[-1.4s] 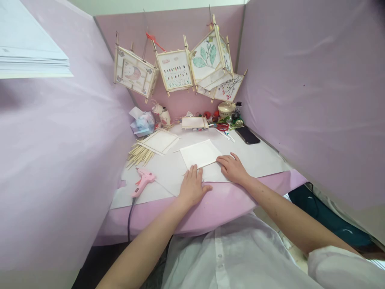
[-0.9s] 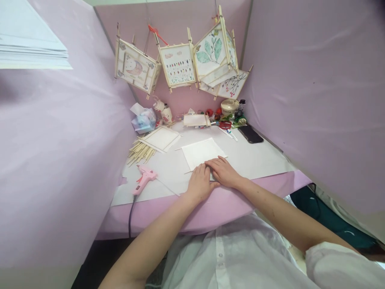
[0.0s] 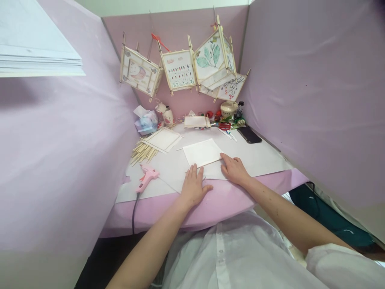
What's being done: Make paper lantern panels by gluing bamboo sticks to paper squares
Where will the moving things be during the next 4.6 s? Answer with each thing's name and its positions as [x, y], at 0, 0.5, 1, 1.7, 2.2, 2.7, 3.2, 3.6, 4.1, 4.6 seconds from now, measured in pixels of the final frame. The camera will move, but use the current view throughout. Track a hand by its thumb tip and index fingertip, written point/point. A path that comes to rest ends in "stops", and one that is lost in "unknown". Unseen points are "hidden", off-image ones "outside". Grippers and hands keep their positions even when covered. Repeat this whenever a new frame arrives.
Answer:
white paper square with bamboo stick frame: [203, 153] [204, 152] [204, 152] [209, 154] [211, 157] [211, 157] [211, 157] [211, 157] [210, 155] [205, 151]
left hand: [211, 185]/[201, 167] [200, 173]/[195, 164] [183, 168]/[184, 163] [190, 167]/[192, 162] [204, 143]/[205, 144] [204, 145]/[203, 143] [204, 145]/[203, 144] [205, 144]/[204, 145] [196, 159]/[194, 156] [196, 157]/[191, 149]
right hand: [223, 164]/[220, 154] [228, 157]/[223, 151] [224, 148]/[222, 149] [226, 136]/[224, 135] [213, 145]/[209, 143] [211, 146]/[210, 144] [220, 147]/[223, 149] [221, 146]/[223, 150] [226, 144]/[223, 142] [217, 145]/[219, 137]

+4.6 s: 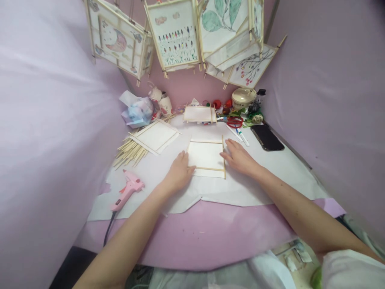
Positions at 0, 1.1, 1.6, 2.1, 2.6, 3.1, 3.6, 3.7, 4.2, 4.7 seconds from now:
white paper square with bamboo stick frame: [206, 158] [206, 159] [206, 157] [217, 132] [207, 162] [203, 161] [201, 161] [202, 161] [198, 163] [198, 161]
pink hot glue gun: [132, 184] [132, 184] [132, 184] [132, 184] [132, 184] [132, 184] [133, 184] [135, 183] [133, 178] [186, 175]
left hand: [193, 167]/[187, 155] [198, 171]/[187, 154] [199, 174]/[188, 160] [197, 174]/[187, 157] [181, 172]/[176, 158] [199, 176]/[191, 160] [139, 191]/[132, 181] [137, 192]/[133, 183] [133, 188]/[136, 190] [192, 186]/[193, 190]
right hand: [222, 153]/[225, 141] [221, 153]/[227, 143] [218, 159]/[219, 150] [222, 141]/[225, 113] [213, 151]/[215, 138] [222, 152]/[222, 146] [221, 156]/[218, 154] [221, 157]/[217, 155] [221, 156]/[217, 154] [214, 165]/[207, 160]

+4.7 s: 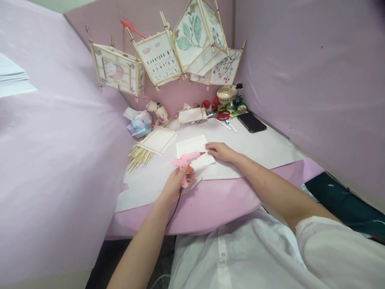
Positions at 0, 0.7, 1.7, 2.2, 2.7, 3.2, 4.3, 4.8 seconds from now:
pink hot glue gun: [186, 161] [193, 162] [195, 161] [196, 163] [192, 165] [191, 165] [182, 168] [174, 171]
left hand: [189, 164]/[192, 170] [200, 164]/[200, 172] [202, 163]/[201, 173] [202, 166]/[201, 176] [199, 168]/[198, 178] [199, 168]/[196, 179] [190, 170]/[187, 181] [182, 173]/[179, 183]

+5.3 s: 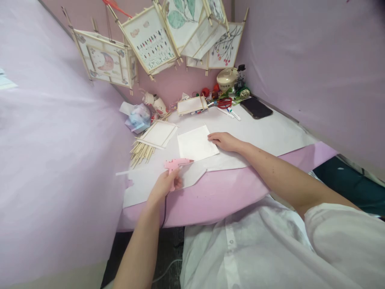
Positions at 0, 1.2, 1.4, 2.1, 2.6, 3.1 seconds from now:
pink hot glue gun: [174, 165] [164, 169] [162, 169] [163, 166] [164, 166] [156, 168]
left hand: [181, 168]/[178, 179] [170, 172]/[169, 185] [169, 172]/[168, 184] [169, 168]/[169, 180] [171, 170]/[169, 182] [158, 174]/[157, 176]

